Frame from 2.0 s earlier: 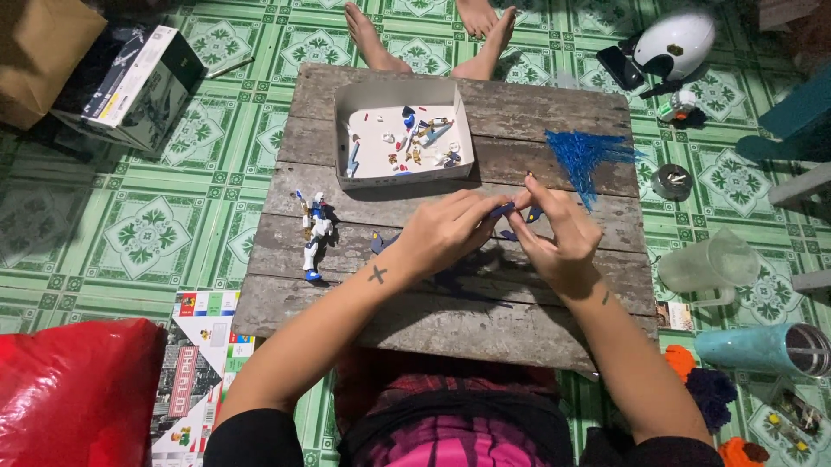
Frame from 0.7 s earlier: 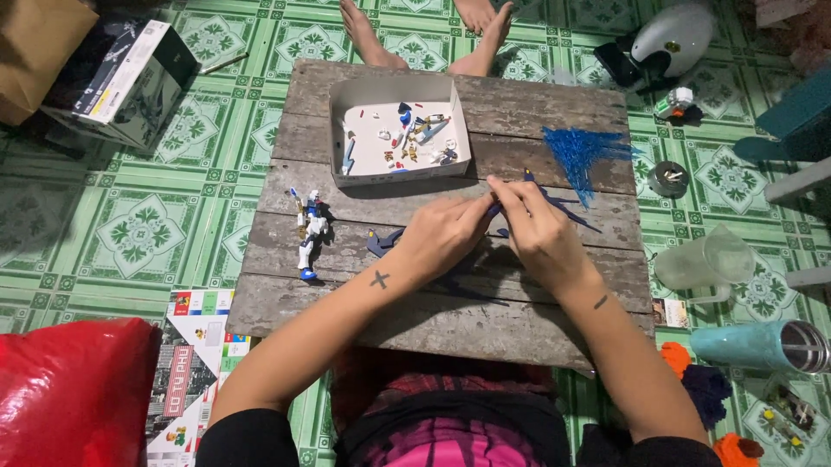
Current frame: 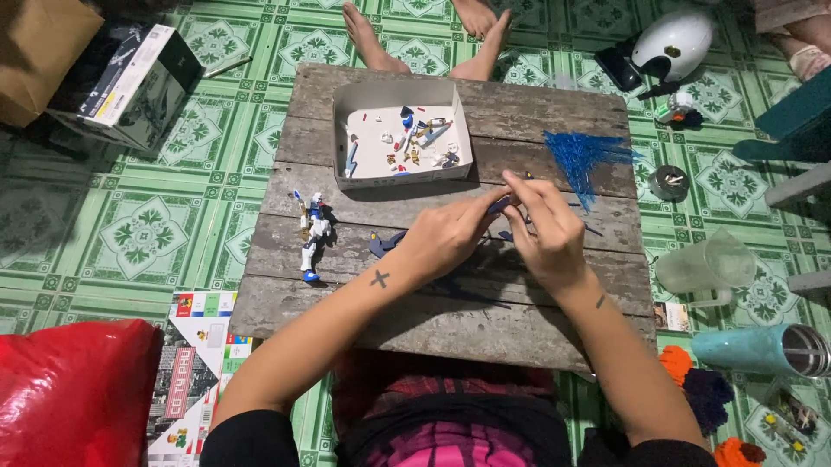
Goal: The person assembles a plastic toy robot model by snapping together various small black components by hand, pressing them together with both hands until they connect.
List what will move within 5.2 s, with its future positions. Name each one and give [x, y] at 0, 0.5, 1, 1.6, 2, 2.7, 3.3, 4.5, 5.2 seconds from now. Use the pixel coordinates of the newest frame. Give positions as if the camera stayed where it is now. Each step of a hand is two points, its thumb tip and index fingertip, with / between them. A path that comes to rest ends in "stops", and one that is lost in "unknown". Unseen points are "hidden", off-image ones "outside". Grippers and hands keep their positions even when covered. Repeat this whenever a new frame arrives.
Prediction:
left hand: [494, 210]/[505, 186] [493, 214]/[504, 189] [489, 214]/[500, 189] [486, 216]/[488, 200] [491, 211]/[496, 188] [488, 209]/[502, 191] [488, 208]/[501, 189] [489, 210]/[502, 191] [488, 214]/[500, 195]
right hand: [506, 199]/[507, 171] [499, 207]/[510, 174] [497, 209]/[503, 190] [497, 204]/[487, 189] [497, 204]/[495, 181] [511, 194]/[509, 172] [510, 191]/[500, 175] [505, 196]/[499, 178] [505, 196]/[494, 179]

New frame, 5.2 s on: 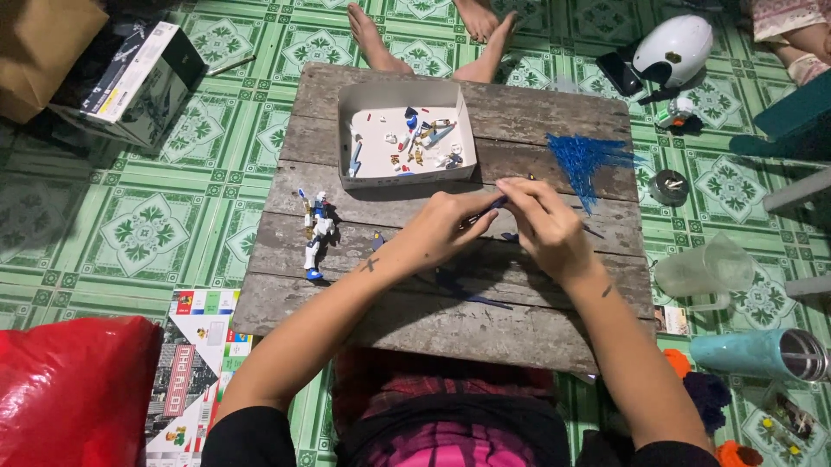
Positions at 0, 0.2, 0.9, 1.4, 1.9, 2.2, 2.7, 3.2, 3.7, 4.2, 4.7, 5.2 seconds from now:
dark blue plastic wing assembly: [491, 206] [489, 206] [473, 195] [468, 200] [478, 197] [463, 190] [461, 191] [465, 196] [468, 202] stops
thin dark blue plastic blade: [510, 237] [510, 237] [510, 237] [511, 232] [507, 236] [513, 190] [510, 187] [501, 195] [497, 202] [495, 204] hidden hidden
left hand: [492, 213]/[504, 196] [489, 214]/[500, 203] [466, 173]/[492, 161] [461, 168]/[479, 172] [482, 199]/[476, 184] [485, 199]/[475, 186] [483, 199]/[477, 189] [482, 199]/[482, 188] [487, 204]/[489, 197] [489, 207]/[492, 198] [489, 209]/[492, 200] [489, 206]/[486, 195]
right hand: [509, 196]/[498, 179] [511, 195]/[490, 179] [535, 202]/[532, 190] [510, 246]/[511, 230] [508, 242]/[510, 228] [524, 202]/[522, 188] [533, 182]/[529, 178] [518, 196]/[513, 199] [511, 200]/[507, 206] [510, 202]/[506, 206] [499, 201]/[496, 209] [503, 201]/[497, 206]

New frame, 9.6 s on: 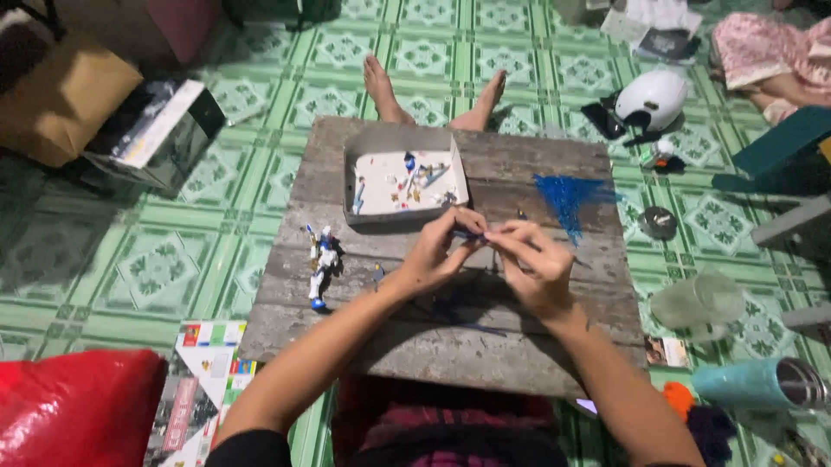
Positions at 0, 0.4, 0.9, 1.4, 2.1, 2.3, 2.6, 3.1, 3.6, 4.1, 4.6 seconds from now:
left hand: [482, 243]/[480, 233] [482, 241]/[473, 230] [479, 235]/[472, 228] [483, 239]/[480, 230] [486, 246]/[487, 235] [482, 241]/[480, 230] [481, 240]/[481, 230] [484, 242]/[486, 231] [484, 241]/[490, 226] [485, 248]/[492, 235] [464, 228]/[500, 232]

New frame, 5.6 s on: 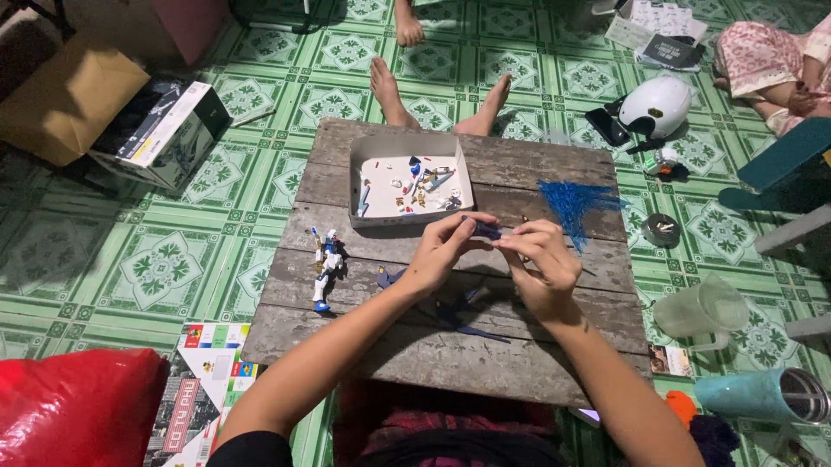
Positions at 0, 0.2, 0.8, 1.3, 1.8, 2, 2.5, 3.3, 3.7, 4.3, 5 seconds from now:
left hand: [472, 219]/[492, 218] [472, 219]/[495, 219] [471, 221]/[490, 215] [474, 222]/[490, 215] [478, 225]/[494, 218] [478, 227]/[493, 221] [477, 227]/[492, 221] [482, 234]/[493, 226] [477, 230]/[496, 221] [494, 244]/[498, 208] [489, 238]/[491, 221]
right hand: [495, 238]/[499, 242] [498, 236]/[500, 240] [514, 231]/[507, 233] [513, 228]/[500, 228] [513, 230]/[503, 225] [510, 235]/[501, 229] [506, 236]/[498, 232] stops

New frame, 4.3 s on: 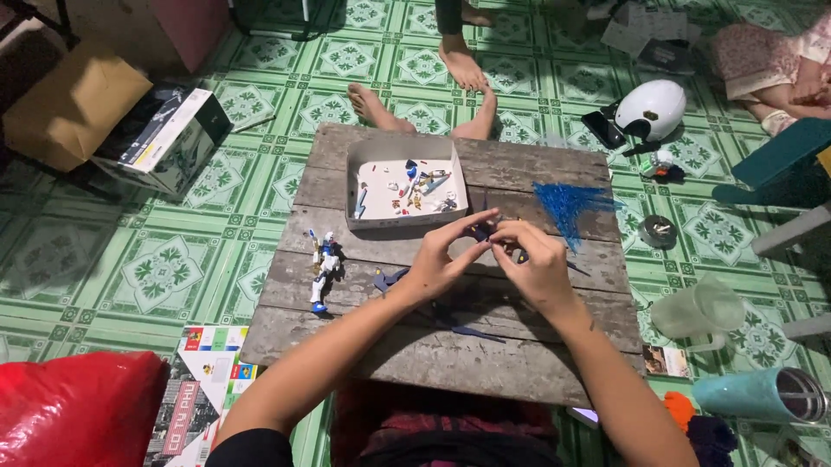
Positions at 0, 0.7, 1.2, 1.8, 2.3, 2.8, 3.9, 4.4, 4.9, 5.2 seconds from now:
dark blue plastic wing assembly: [482, 228] [471, 228] [470, 226] [475, 233] [477, 234] [484, 241] [498, 244] [487, 245] stops
left hand: [489, 244]/[493, 208] [484, 238]/[486, 222] [476, 236]/[473, 224] [484, 237]/[484, 232] [477, 238]/[484, 231] [468, 233]/[492, 232] [489, 240]/[511, 232] [489, 257]/[487, 242] stops
right hand: [494, 240]/[492, 236] [498, 239]/[495, 237] [499, 233]/[495, 235] [501, 239]/[494, 238] [502, 239]/[494, 242] [508, 244]/[497, 250] [529, 243]/[523, 244] [523, 240]/[516, 244] [521, 241]/[513, 241] [518, 241]/[507, 241]

